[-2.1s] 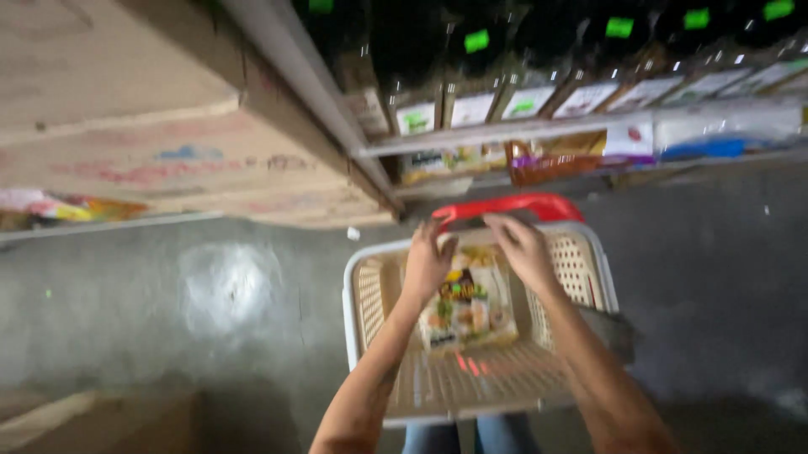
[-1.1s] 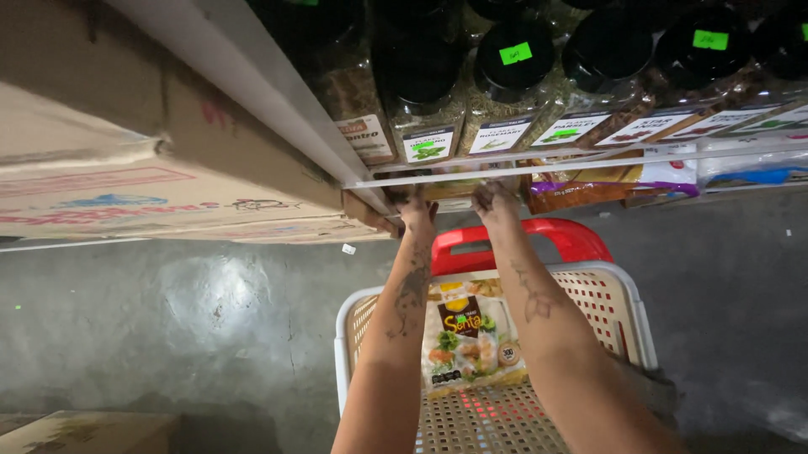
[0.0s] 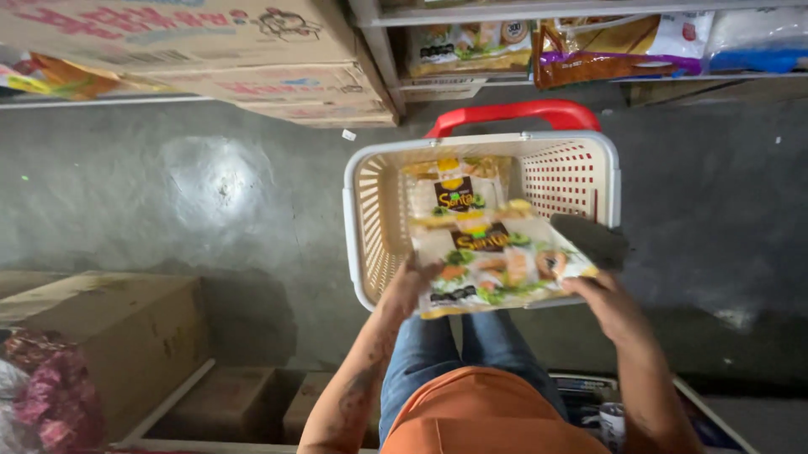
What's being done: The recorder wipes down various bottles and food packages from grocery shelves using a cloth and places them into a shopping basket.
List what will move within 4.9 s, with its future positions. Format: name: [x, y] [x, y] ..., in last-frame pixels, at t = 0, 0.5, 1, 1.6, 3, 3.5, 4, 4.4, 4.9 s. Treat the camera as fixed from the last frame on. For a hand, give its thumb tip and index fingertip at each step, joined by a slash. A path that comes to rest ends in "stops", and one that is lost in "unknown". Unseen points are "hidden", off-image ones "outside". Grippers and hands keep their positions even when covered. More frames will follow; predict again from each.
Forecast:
Senta rice paper pack: [492, 260] [458, 211] [458, 211] [458, 211] hidden hidden hidden hidden hidden
Senta rice paper pack: [467, 45] [467, 45] [459, 61] [463, 67] [473, 217] stops
left hand: [442, 263]/[437, 250] [431, 137]/[426, 122] [441, 67]/[402, 52] [440, 68]/[420, 51] [465, 145]/[456, 114] [452, 58]/[438, 41] [433, 53]/[431, 36] [422, 49]/[427, 35] [422, 37]/[435, 34]
right hand: [570, 285]/[559, 283] [501, 136]/[499, 121] [487, 49]/[501, 43] [485, 62]/[486, 51] [512, 113]/[513, 91] [498, 46]/[503, 33] [501, 38]/[500, 40] [513, 23]/[523, 19] [513, 25]/[507, 35]

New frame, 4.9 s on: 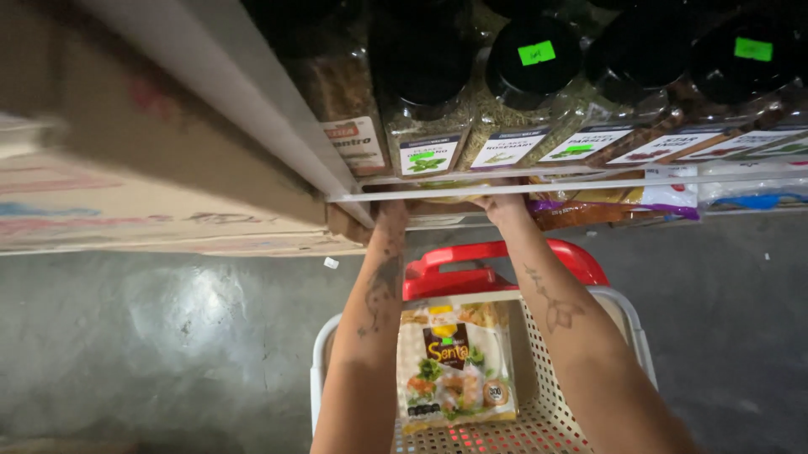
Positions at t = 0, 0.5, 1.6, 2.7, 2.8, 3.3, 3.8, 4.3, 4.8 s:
Senta rice paper pack: [447, 193] [493, 308] outside outside outside outside outside outside outside
gray cloth: hidden [649, 441] [649, 441] [633, 447] [678, 427] outside outside outside outside
left hand: [394, 176]/[407, 171] [420, 329]/[386, 305] outside outside outside outside outside outside outside
right hand: [483, 164]/[478, 172] [570, 340]/[574, 310] outside outside outside outside outside unknown

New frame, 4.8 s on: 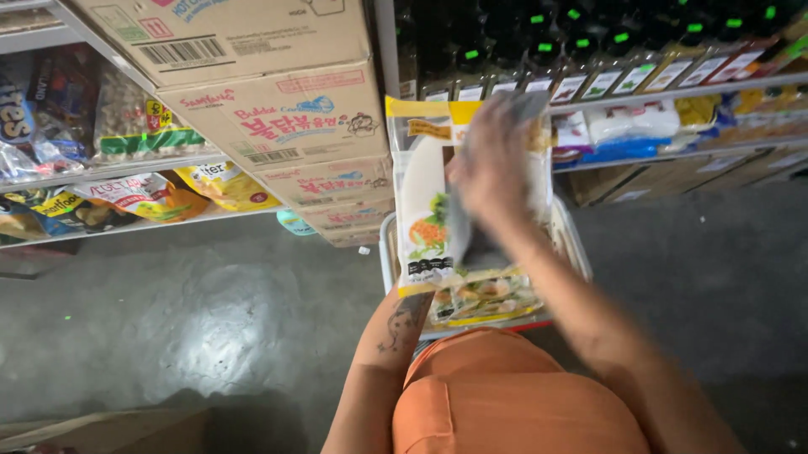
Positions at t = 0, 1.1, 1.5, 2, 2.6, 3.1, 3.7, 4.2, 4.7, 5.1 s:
Senta rice paper pack: [467, 192] [568, 126] [472, 181] [482, 168] [495, 161] [498, 149] [522, 161] [532, 158] [530, 149] [511, 141]
gray cloth: [486, 189] [612, 194] [543, 225] [559, 172] [529, 181] [531, 260] [659, 131] [529, 142] [514, 177] [553, 169]
left hand: [365, 240]/[385, 227] [468, 165]/[477, 154] [461, 181]/[474, 160] [467, 183]/[470, 159] [503, 169]/[489, 140] [478, 162]/[484, 146] [480, 203]/[497, 193] [492, 183]/[513, 179] [468, 174]/[495, 155] [454, 165]/[493, 146]
right hand: [457, 159]/[478, 109] [615, 141]/[616, 120] [544, 191]/[538, 164] [512, 170]/[525, 123] [500, 212]/[500, 171] [517, 199]/[521, 168] [637, 142]/[627, 139] [518, 149]/[528, 106] [503, 186]/[517, 133] [546, 140]/[564, 107]

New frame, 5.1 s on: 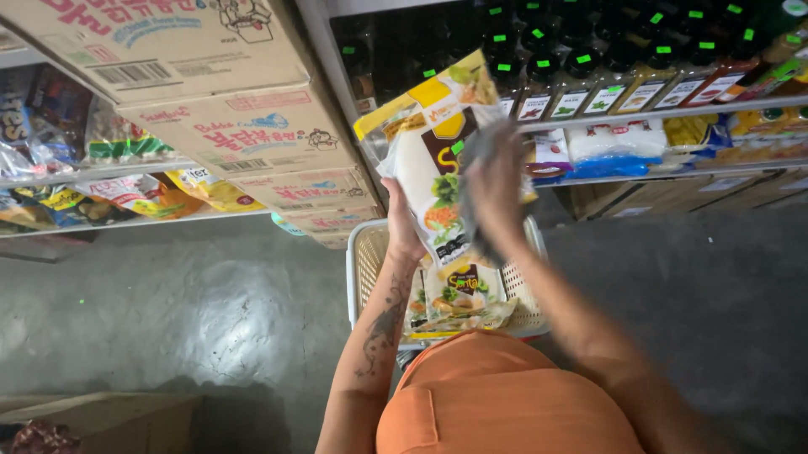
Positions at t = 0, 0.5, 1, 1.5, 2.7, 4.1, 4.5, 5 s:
Senta rice paper pack: [444, 158] [447, 199] [451, 246] [445, 233] [422, 164] [416, 148] stops
Senta rice paper pack: [462, 320] [462, 320] [462, 320] [462, 320] [462, 320] [462, 320] [462, 320] [476, 307]
gray cloth: [490, 187] [519, 244] [529, 265] [519, 288] [458, 195] [456, 222] [498, 292] [489, 269]
left hand: [383, 179]/[429, 161] [381, 191]/[429, 181] [434, 264]/[433, 249] [429, 244]/[424, 230] [411, 184]/[405, 165] [438, 209]/[431, 216] [445, 297]/[430, 298] [442, 280]/[442, 291]
right hand: [473, 159]/[497, 125] [516, 184]/[511, 185] [538, 241]/[540, 227] [502, 257]/[508, 242] [452, 160]/[460, 159] [453, 201]/[455, 198] [490, 277]/[500, 279] [480, 262]/[495, 262]

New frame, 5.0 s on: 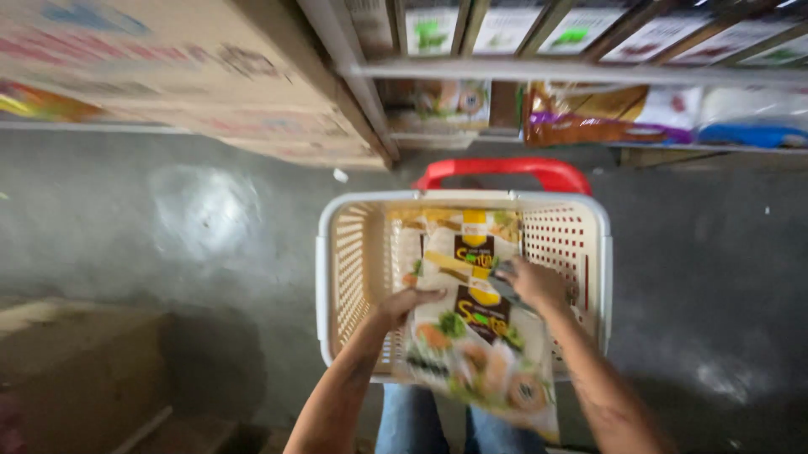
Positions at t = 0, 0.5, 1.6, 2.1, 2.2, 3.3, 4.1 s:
Senta rice paper pack: [482, 343] [563, 351] outside outside [758, 422] [556, 244] [435, 252]
gray cloth: [508, 282] [589, 345] outside [776, 336] [698, 403] outside [578, 406]
left hand: [442, 296]/[439, 300] [466, 340]/[480, 275] [393, 295]/[533, 211] [441, 313]/[545, 214] [427, 296]/[524, 196] [427, 283]/[451, 249] [395, 255]/[428, 205]
right hand: [498, 275]/[517, 271] [520, 327]/[578, 265] [752, 317]/outside [721, 326]/outside [584, 397]/[696, 325] outside/[376, 434] [528, 389]/[606, 275]

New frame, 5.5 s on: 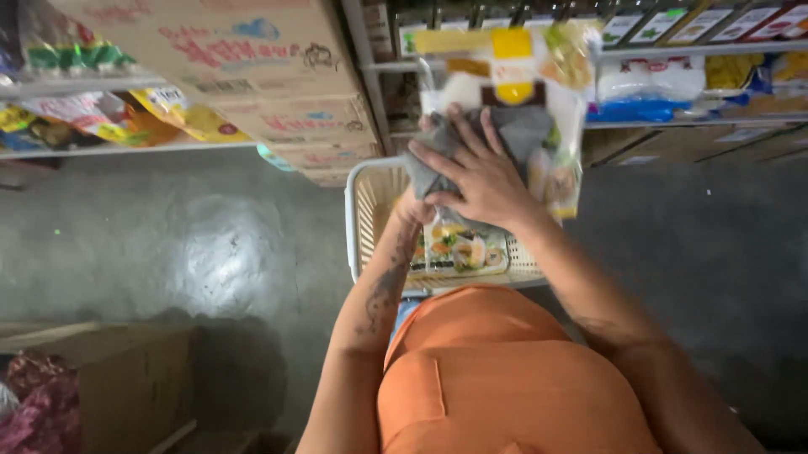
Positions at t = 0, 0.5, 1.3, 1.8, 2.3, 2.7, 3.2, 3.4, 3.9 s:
Senta rice paper pack: [505, 124] [476, 101] [490, 110] [466, 148] [436, 169] [432, 182] [411, 206] [438, 217] [461, 136]
gray cloth: [482, 158] [473, 178] [499, 166] [496, 190] [479, 200] [484, 189] [474, 224] [512, 266] [527, 183]
left hand: [447, 187]/[460, 157] [389, 128]/[452, 123] [415, 139]/[449, 124] [418, 162]/[449, 145] [391, 169]/[427, 166] [385, 177]/[412, 172] [359, 200]/[382, 191] [378, 200]/[410, 198] [422, 168]/[400, 132]
right hand: [459, 187]/[453, 164] [429, 189]/[437, 142] [461, 172]/[480, 120] [459, 178]/[472, 137] [444, 177]/[458, 148] [455, 157]/[472, 129] [472, 221]/[480, 201] [515, 236]/[507, 224] [502, 149]/[507, 138]

